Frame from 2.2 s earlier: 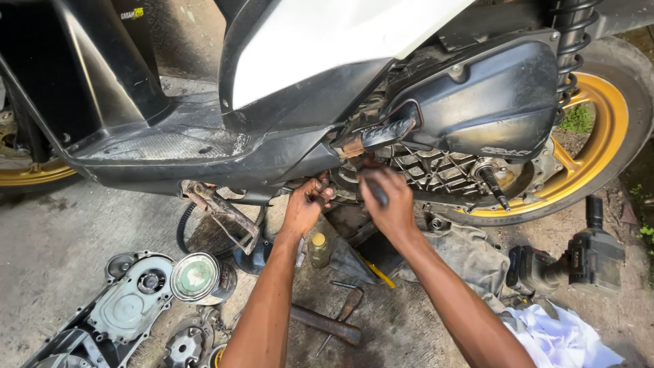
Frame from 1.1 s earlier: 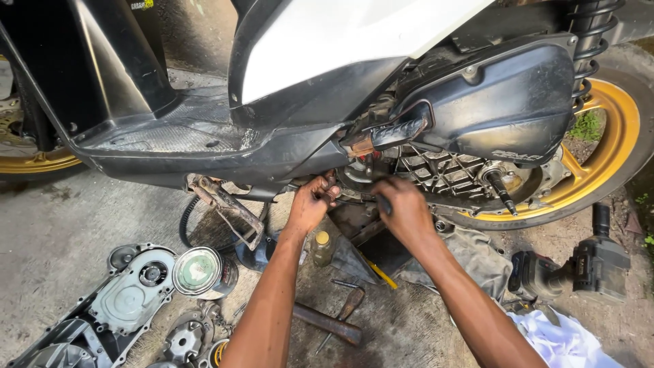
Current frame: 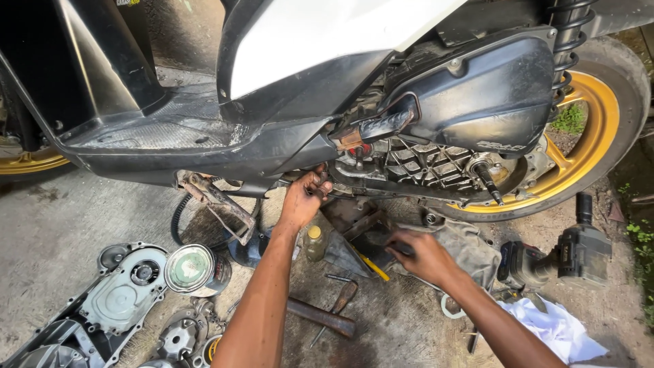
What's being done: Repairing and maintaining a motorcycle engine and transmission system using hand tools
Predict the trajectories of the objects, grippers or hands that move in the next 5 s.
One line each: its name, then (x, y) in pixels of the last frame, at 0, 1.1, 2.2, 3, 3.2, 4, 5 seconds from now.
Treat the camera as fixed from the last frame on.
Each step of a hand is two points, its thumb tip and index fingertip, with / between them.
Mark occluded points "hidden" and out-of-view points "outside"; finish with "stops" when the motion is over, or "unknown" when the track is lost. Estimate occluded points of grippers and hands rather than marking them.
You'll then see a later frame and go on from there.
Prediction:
black-handled brush: (396, 246) (396, 262) stops
small metal engine part: hidden (343, 203) (361, 178) hidden hidden hidden hidden
left hand: (330, 187)/(325, 193) (345, 210)/(340, 202) (326, 188)/(333, 175) (332, 167)/(329, 169) (334, 167)/(327, 170) (331, 170)/(322, 172) (331, 171)/(318, 168)
right hand: (394, 254)/(390, 244) (350, 199)/(357, 201) (359, 182)/(365, 178) (349, 163)/(377, 151) (354, 166)/(378, 152) (347, 165)/(372, 152) (348, 167)/(380, 141)

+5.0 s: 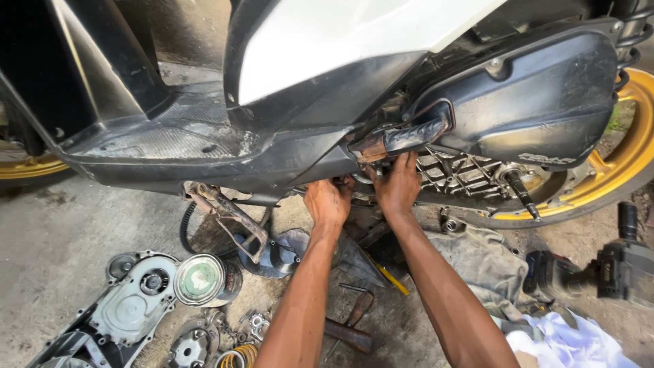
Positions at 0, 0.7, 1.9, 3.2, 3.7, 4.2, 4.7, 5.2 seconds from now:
right hand: (368, 175)/(404, 147) (368, 170)/(409, 145) (368, 171)/(397, 157) (372, 170)/(400, 159) (391, 172)/(404, 158) (396, 166)/(403, 159) (383, 181)/(391, 167) (385, 177)/(394, 171)

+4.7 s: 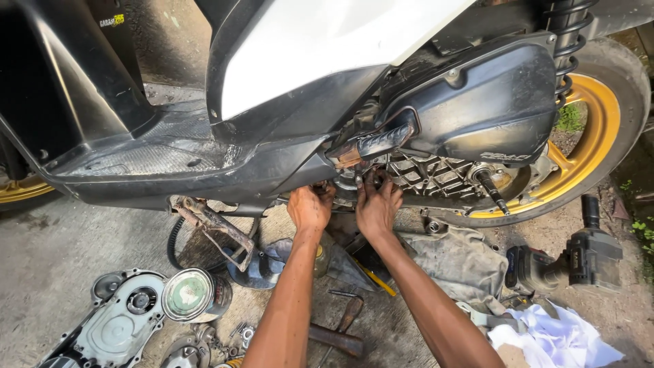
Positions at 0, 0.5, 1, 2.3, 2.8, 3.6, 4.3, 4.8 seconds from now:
small metal engine part: hidden hidden hidden (364, 206) (365, 217) (368, 235) (363, 201) hidden
left hand: (330, 189)/(320, 192) (330, 191)/(322, 192) (329, 192)/(323, 191) (361, 218)/(361, 204) (353, 233)/(353, 227) (365, 236)/(365, 232) (342, 207)/(333, 208) (331, 194)/(326, 189)
right hand: (360, 187)/(367, 174) (362, 184)/(370, 177) (386, 176)/(384, 174) (370, 195)/(375, 196) (374, 258)/(377, 255) (370, 243)/(371, 237) (365, 210)/(367, 206) (364, 187)/(363, 185)

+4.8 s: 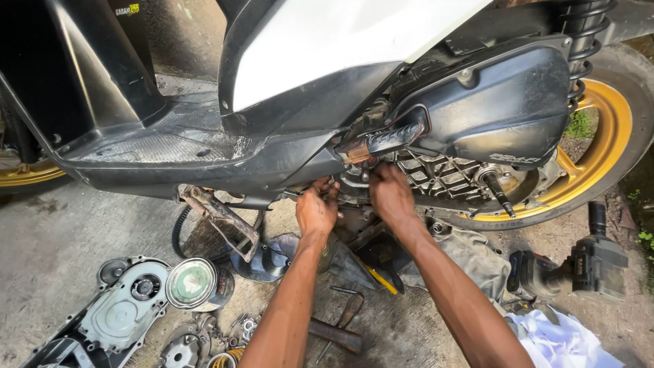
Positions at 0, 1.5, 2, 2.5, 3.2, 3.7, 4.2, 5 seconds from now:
right hand: (371, 182)/(370, 180) (361, 194)/(362, 187) (362, 192)/(362, 184) (365, 189)/(363, 187) (372, 191)/(371, 191) (369, 195)/(368, 191) (349, 190)/(348, 185) (349, 191)/(351, 181)

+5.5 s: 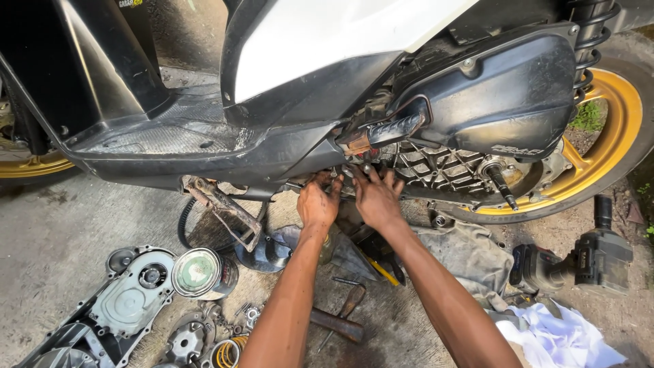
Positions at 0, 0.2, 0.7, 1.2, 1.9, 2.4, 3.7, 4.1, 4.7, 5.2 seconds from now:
right hand: (357, 183)/(355, 176) (358, 178)/(357, 177) (363, 185)/(357, 180) (367, 188)/(362, 184) (364, 194)/(361, 187) (366, 191)/(360, 186) (367, 192)/(364, 187) (368, 192)/(365, 188) (367, 195)/(366, 190) (367, 198)/(365, 190)

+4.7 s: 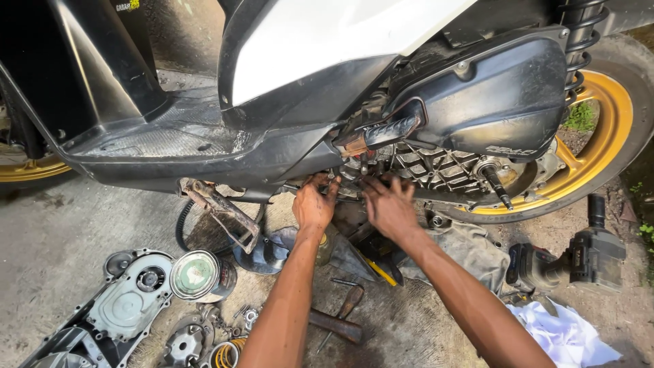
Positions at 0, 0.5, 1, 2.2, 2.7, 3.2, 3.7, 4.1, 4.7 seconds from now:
right hand: (364, 196)/(363, 191) (364, 199)/(362, 191) (370, 198)/(373, 193) (384, 199)/(385, 192) (388, 198)/(389, 189) (381, 197)/(381, 191) (378, 207)/(376, 195) (382, 202)/(376, 192) (369, 206)/(364, 197)

